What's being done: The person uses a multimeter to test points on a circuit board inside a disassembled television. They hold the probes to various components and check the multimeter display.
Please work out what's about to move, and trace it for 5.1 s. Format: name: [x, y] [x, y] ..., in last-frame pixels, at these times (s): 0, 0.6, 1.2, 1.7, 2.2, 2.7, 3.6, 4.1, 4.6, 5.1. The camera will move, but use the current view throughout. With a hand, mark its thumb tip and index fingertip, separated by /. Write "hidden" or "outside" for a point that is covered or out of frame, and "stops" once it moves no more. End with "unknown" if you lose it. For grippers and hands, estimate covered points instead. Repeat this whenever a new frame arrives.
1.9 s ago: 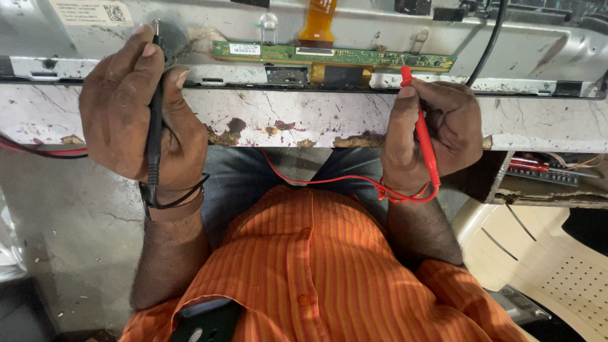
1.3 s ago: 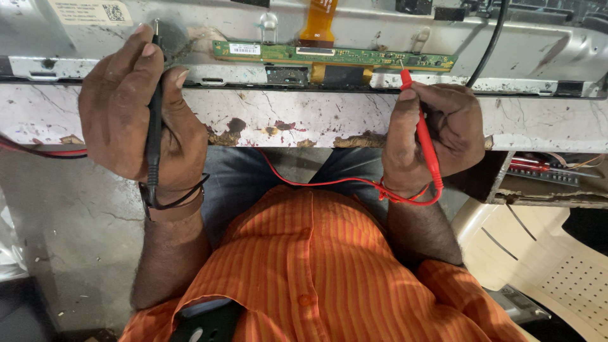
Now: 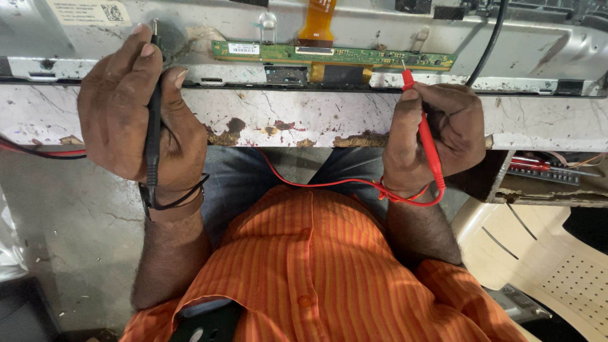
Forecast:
red multimeter probe: [427, 135] [430, 135] [426, 138] [423, 139] [424, 139] [424, 137] [426, 138] [430, 143] [460, 131] [452, 131]
left hand: [179, 69]/[153, 56] [178, 68]/[156, 56] [178, 68]/[154, 55] [177, 68]/[153, 58] [178, 68]/[154, 58] [179, 68]/[155, 58] [180, 67]/[156, 57] [184, 66]/[163, 56] [182, 58]/[164, 44] [182, 61]/[162, 52]
right hand: [420, 94]/[421, 94] [422, 93]/[423, 96] [418, 94]/[420, 97] [412, 94]/[417, 97] [415, 97]/[418, 98] [415, 95]/[418, 96] [416, 95]/[418, 97] [421, 101]/[425, 101] [447, 89]/[456, 87] [438, 90]/[447, 88]

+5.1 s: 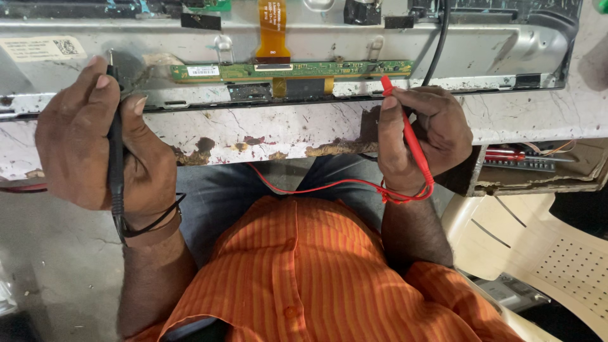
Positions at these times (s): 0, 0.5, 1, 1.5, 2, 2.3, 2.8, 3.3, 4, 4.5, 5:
red multimeter probe: [410, 136] [411, 135] [412, 137] [412, 136] [410, 137] [409, 136] [407, 137] [411, 135] [423, 113] [419, 116] [296, 181]
black multimeter probe: [116, 141] [115, 139] [116, 141] [116, 141] [117, 143] [109, 144] [109, 140] [114, 138] [102, 149] [111, 147] [95, 197]
left hand: [135, 93]/[113, 86] [135, 93]/[110, 83] [134, 94]/[111, 84] [133, 97]/[109, 84] [134, 96]/[111, 91] [126, 91]/[110, 86] [126, 91]/[105, 89] [132, 94]/[113, 89] [102, 96]/[55, 71] [117, 87]/[65, 66] [136, 126]/[93, 110]
right hand: [392, 97]/[401, 95] [393, 96]/[401, 96] [394, 96]/[402, 98] [392, 96]/[400, 98] [393, 97]/[401, 100] [391, 94]/[398, 97] [389, 96]/[397, 98] [393, 96]/[400, 100] [411, 88]/[406, 78] [406, 92]/[400, 83] [267, 140]/[274, 131]

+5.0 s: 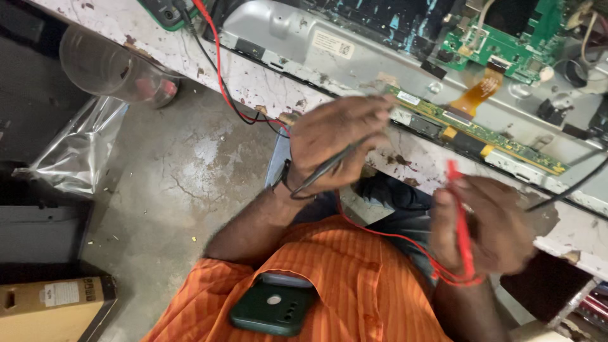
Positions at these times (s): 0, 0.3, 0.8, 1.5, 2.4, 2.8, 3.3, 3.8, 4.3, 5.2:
red multimeter probe: [462, 223] [439, 204] [447, 206] [439, 187] [447, 190] [452, 204] [438, 212] [437, 209] [426, 219] [446, 208]
black multimeter probe: [334, 160] [362, 162] [359, 144] [105, 44] [210, 122] [256, 156] [371, 163] [367, 163] [352, 178] [359, 173]
green and black multimeter: [169, 10] [169, 10] [169, 10] [169, 10] outside outside stops
left hand: [389, 131]/[390, 112] [408, 158]/[413, 139] [402, 144]/[405, 129] [106, 15]/outside outside [286, 139]/[310, 104] [371, 161]/[411, 156] [382, 163]/[408, 153] [388, 179]/[404, 166] [322, 216]/[377, 177]
right hand: [453, 183]/[463, 179] [424, 172]/[442, 166] [432, 174]/[449, 168] [427, 162]/[439, 148] [436, 159]/[445, 150] [438, 179]/[461, 168] [423, 189]/[440, 181] [422, 183]/[438, 176] [414, 193]/[425, 183] [441, 224]/[454, 197]

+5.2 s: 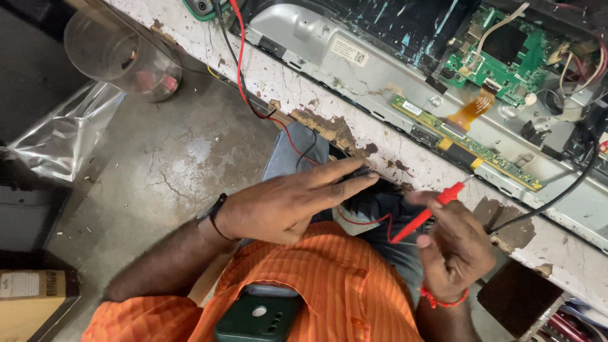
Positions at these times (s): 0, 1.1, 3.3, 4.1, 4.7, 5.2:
red multimeter probe: [427, 213] [352, 170] [324, 164] [330, 180] [335, 180] [337, 179]
green and black multimeter: [207, 7] [207, 7] [223, 14] outside [202, 1] [202, 2]
left hand: [311, 214]/[368, 179] [315, 141]/[318, 142] [285, 139]/[290, 141] [297, 150]/[300, 151] [300, 149]/[304, 151] [303, 150]/[306, 152]
right hand: [421, 228]/[434, 203] [368, 192]/[367, 169] outside/[285, 3] [236, 17]/outside [215, 14]/[236, 6] [222, 7]/outside

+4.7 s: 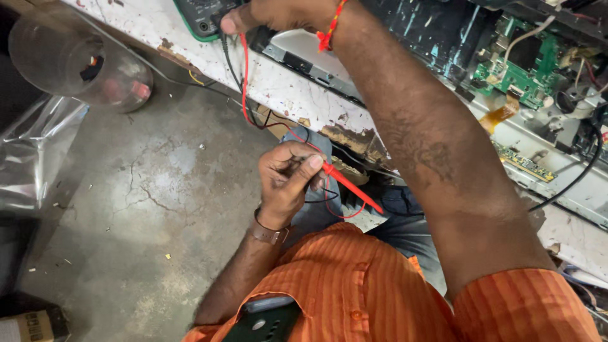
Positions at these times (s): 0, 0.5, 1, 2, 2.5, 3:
right hand: [225, 29]/[242, 19] [234, 23]/[260, 13] [228, 16]/[248, 18] [227, 17]/[247, 22] [229, 16]/[250, 22] [227, 22]/[247, 18]

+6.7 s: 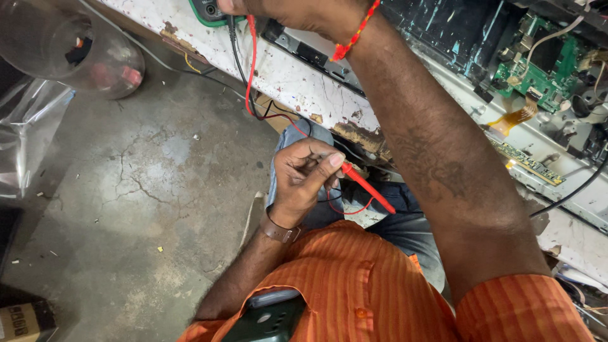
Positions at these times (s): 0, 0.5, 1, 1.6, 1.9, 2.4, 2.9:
red multimeter probe: [367, 187] [367, 189] [364, 186] [376, 187] [460, 206] [539, 219] [477, 212]
black multimeter probe: hidden hidden hidden hidden [397, 174] [447, 185] [443, 209]
left hand: [336, 159]/[338, 159] [336, 160]/[339, 161] [333, 157]/[335, 160] [358, 167]/[357, 165] [398, 175]/[399, 160] [437, 191]/[471, 173] [416, 221]/[462, 202]

